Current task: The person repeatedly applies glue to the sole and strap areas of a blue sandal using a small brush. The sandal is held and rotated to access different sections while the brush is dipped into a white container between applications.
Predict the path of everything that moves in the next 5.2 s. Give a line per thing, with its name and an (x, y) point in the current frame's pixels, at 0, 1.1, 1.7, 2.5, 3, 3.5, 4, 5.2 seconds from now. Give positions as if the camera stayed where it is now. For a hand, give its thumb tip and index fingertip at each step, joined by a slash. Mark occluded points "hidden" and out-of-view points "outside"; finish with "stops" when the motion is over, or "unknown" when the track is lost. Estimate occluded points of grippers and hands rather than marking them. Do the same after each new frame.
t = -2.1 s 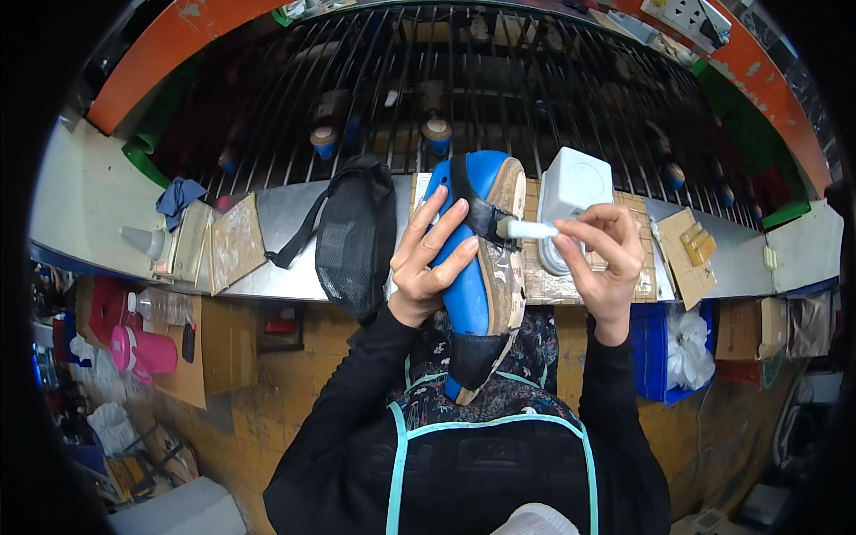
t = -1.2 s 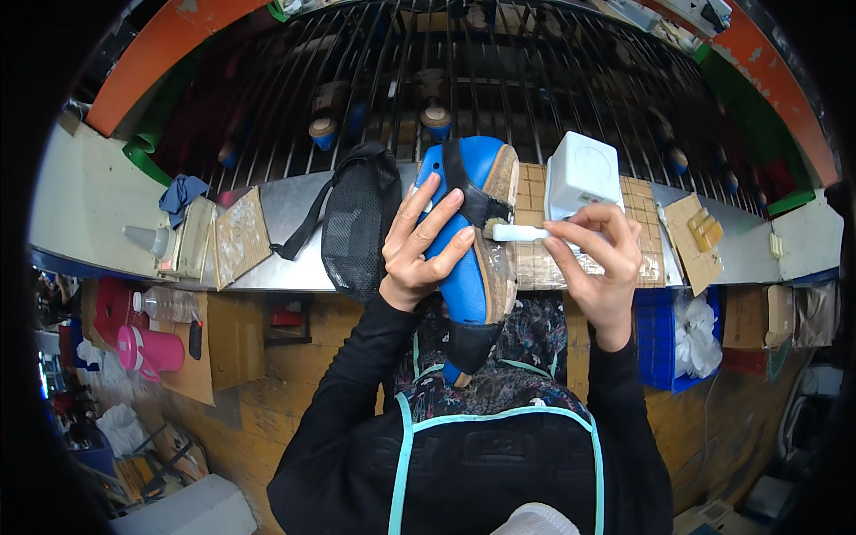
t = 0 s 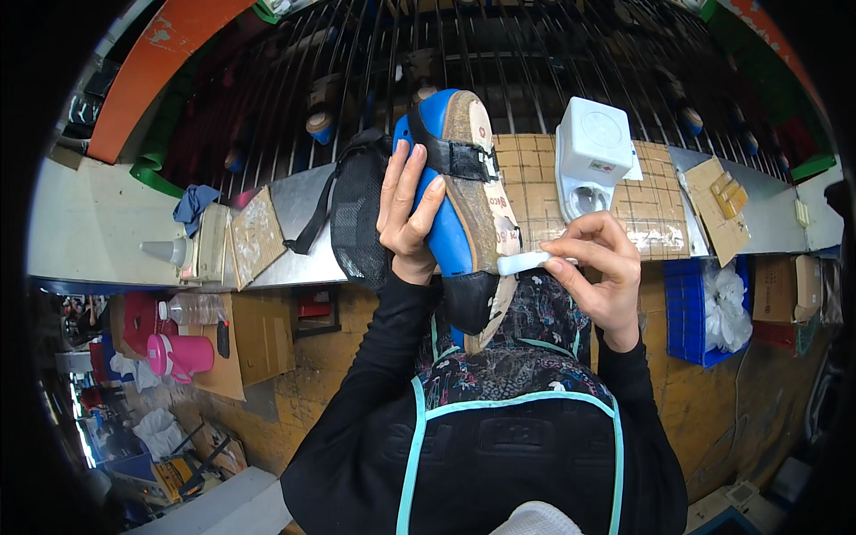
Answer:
blue sandal with black straps: (464, 221) (445, 192) (448, 189) (461, 179) (460, 177) (490, 181) (508, 179) (530, 251)
small white glue brush: (527, 261) (517, 238) (515, 216) (527, 225) (520, 214) (527, 199) (531, 183) (541, 200)
left hand: (465, 193)/(447, 179) (442, 171)/(413, 147) (439, 166)/(419, 139) (446, 164)/(426, 126) (448, 166)/(423, 126) (480, 173)/(458, 135) (513, 226)/(499, 177) (530, 321)/(547, 282)
right hand: (546, 262)/(546, 243) (529, 247)/(528, 233) (528, 225)/(530, 209) (542, 237)/(541, 222) (532, 223)/(533, 206) (538, 206)/(537, 186) (541, 191)/(540, 170) (553, 204)/(551, 189)

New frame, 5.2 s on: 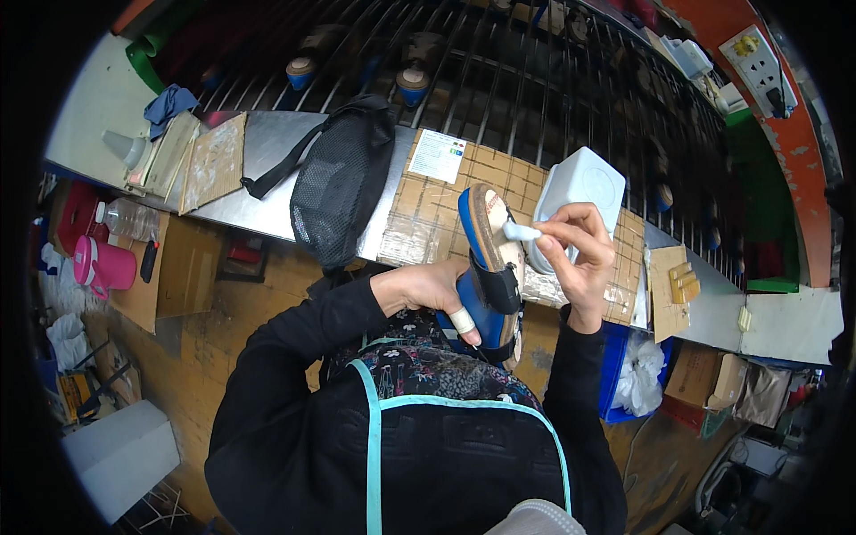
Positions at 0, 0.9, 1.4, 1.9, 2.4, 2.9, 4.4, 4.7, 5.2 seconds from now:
blue sandal with black straps: (491, 274) (491, 287) (446, 241) (404, 238) (487, 246) (469, 251) (472, 244) (468, 241) (467, 229)
small white glue brush: (524, 233) (528, 245) (572, 262) (566, 265) (552, 250) (506, 226) (510, 228) (509, 223) (496, 247)
left hand: (471, 343)/(496, 309) (461, 355)/(495, 324) (373, 203)/(468, 207) (360, 174)/(458, 214) (466, 211)/(497, 222) (464, 244)/(474, 234) (462, 197)/(486, 214) (458, 200)/(479, 215) (455, 183)/(479, 199)
right hand: (534, 240)/(538, 226) (533, 249)/(532, 236) (582, 278)/(584, 276) (582, 273)/(583, 276) (564, 267)/(576, 254) (520, 247)/(530, 233) (523, 252)/(534, 239) (525, 246)/(537, 232) (511, 263)/(519, 249)

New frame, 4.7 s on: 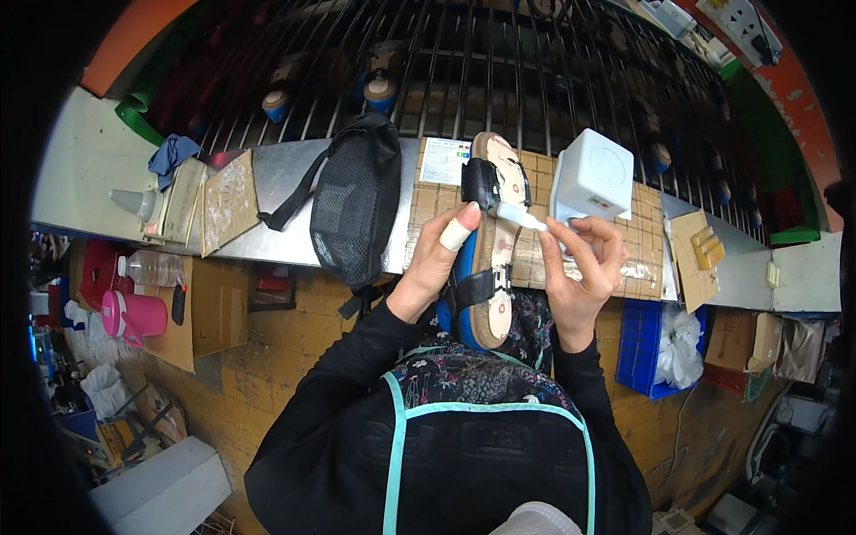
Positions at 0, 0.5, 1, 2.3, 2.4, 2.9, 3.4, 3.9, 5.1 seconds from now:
blue sandal with black straps: (486, 242) (483, 231) (486, 219) (443, 216) (444, 217) (461, 227) (452, 290) (481, 319) (490, 332)
small white glue brush: (523, 218) (514, 244) (516, 258) (485, 274) (487, 275) (494, 281) (472, 299) (458, 313) (478, 322)
left hand: (469, 205)/(493, 214) (463, 188)/(490, 198) (467, 172)/(491, 181) (419, 172)/(447, 185) (421, 170)/(449, 185) (445, 158)/(478, 171) (465, 238)/(509, 254) (489, 271)/(524, 328) (522, 292)/(537, 360)
right hand: (542, 238)/(551, 223) (532, 257)/(537, 242) (530, 268)/(535, 252) (507, 282)/(512, 264) (506, 287)/(510, 268) (513, 286)/(515, 268) (496, 287)/(486, 267) (485, 300)/(475, 284) (503, 309)/(492, 294)

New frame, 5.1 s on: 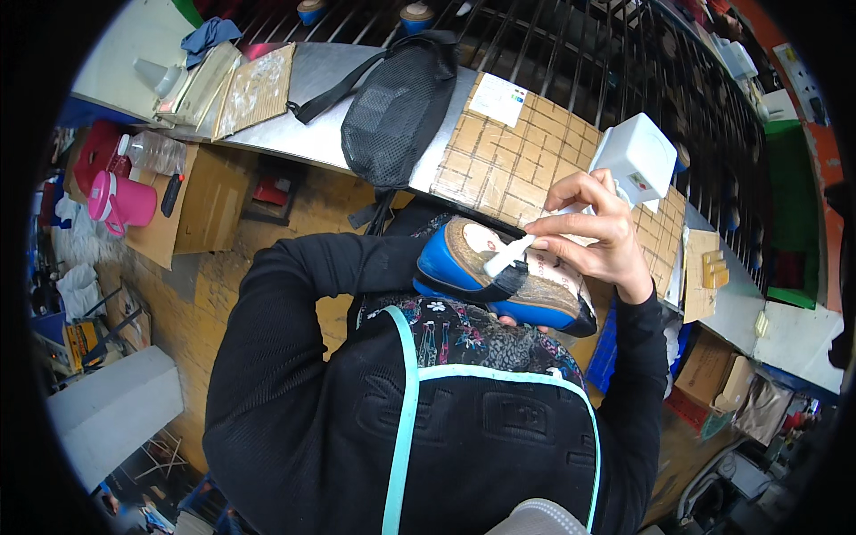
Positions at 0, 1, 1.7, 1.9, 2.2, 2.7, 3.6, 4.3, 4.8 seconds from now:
blue sandal with black straps: (506, 277) (516, 63) (575, 147) (572, 149) (568, 151) (534, 74) (554, 109) (542, 50) (542, 50)
small white glue brush: (510, 254) (653, 238) (662, 116) (642, 124) (630, 136) (674, 191) (639, 184) (692, 150) (739, 178)
blue sandal with black straps: (681, 152) (681, 152) (681, 152) (681, 152) (681, 152) (681, 152) (681, 152) (672, 132) (693, 150)
left hand: (547, 245)/(547, 318) (450, 54)/(486, 31) (552, 140)/(560, 133) (553, 144)/(561, 139) (550, 147)/(562, 145) (475, 69)/(513, 37) (510, 63)/(575, 102) (494, 46)/(502, 77) (529, 50)/(528, 61)
right hand: (538, 248)/(532, 228) (644, 253)/(650, 241) (671, 149)/(690, 140) (657, 154)/(675, 143) (647, 164)/(661, 155) (675, 208)/(681, 195) (649, 207)/(656, 199) (674, 153)/(679, 168) (714, 158)/(720, 177)

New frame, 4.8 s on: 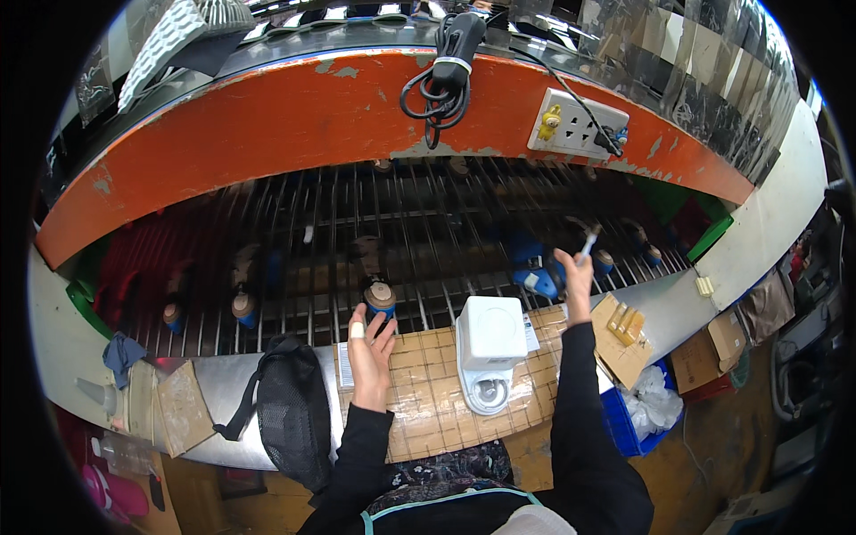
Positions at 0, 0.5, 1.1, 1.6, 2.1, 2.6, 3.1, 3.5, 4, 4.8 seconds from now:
small white glue brush: (588, 243) (574, 374) (502, 386) (513, 397) (504, 415) (457, 389) (456, 380) (459, 396) (464, 385) (458, 407)
blue sandal with black straps: (535, 267) (460, 433) (314, 455) (357, 452) (431, 430) (425, 446) (420, 449) (420, 451) (420, 449) (418, 442)
left hand: (355, 313)/(365, 307) (470, 459)/(481, 404) (361, 466)/(298, 415) (314, 418)/(336, 381) (426, 407)/(413, 403) (418, 422)/(414, 426) (414, 424)/(410, 428) (418, 425)/(415, 426) (424, 424)/(414, 423) (414, 416)/(413, 420)
right hand: (557, 252)/(574, 257) (559, 408)/(548, 395) (518, 391)/(524, 392) (524, 393)/(521, 405) (506, 421)/(517, 409) (471, 403)/(479, 392) (474, 393)/(485, 382) (478, 407)/(488, 393) (483, 398)/(493, 383) (484, 416)/(494, 404)

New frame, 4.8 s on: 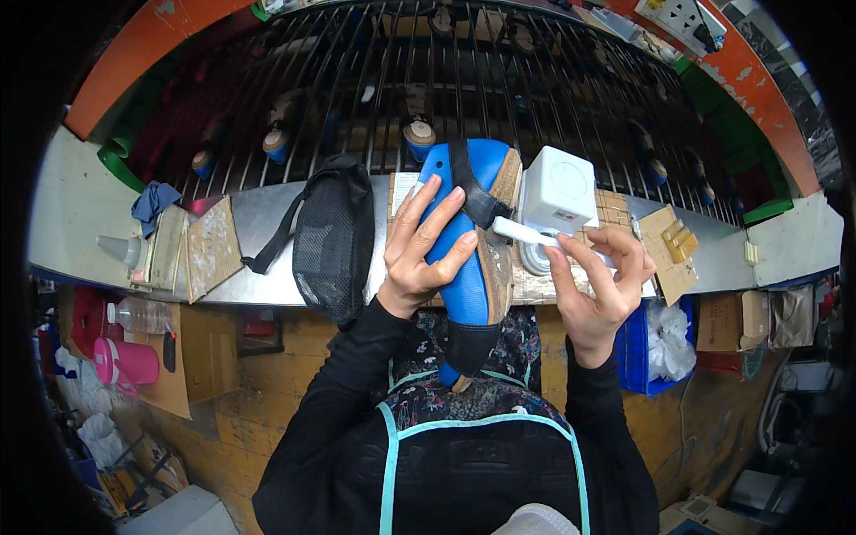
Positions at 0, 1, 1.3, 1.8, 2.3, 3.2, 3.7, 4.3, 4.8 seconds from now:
small white glue brush: (524, 234) (514, 275) (512, 301) (506, 287) (503, 268) (519, 264) (508, 239) (508, 239) (499, 225)
blue sandal with black straps: (476, 259) (463, 248) (461, 244) (450, 228) (448, 224) (457, 205) (459, 211) (462, 219) (465, 223)
left hand: (473, 238)/(476, 233) (466, 221)/(458, 211) (463, 218)/(446, 206) (458, 207)/(431, 187) (458, 204)/(430, 177) (445, 189)/(436, 152) unknown
right hand: (549, 253)/(565, 237) (529, 285)/(538, 269) (528, 297)/(544, 280) (521, 294)/(525, 283) (515, 279)/(529, 265) (527, 276)/(531, 264) (520, 255)/(529, 243) (516, 246)/(525, 227) (508, 226)/(514, 205)

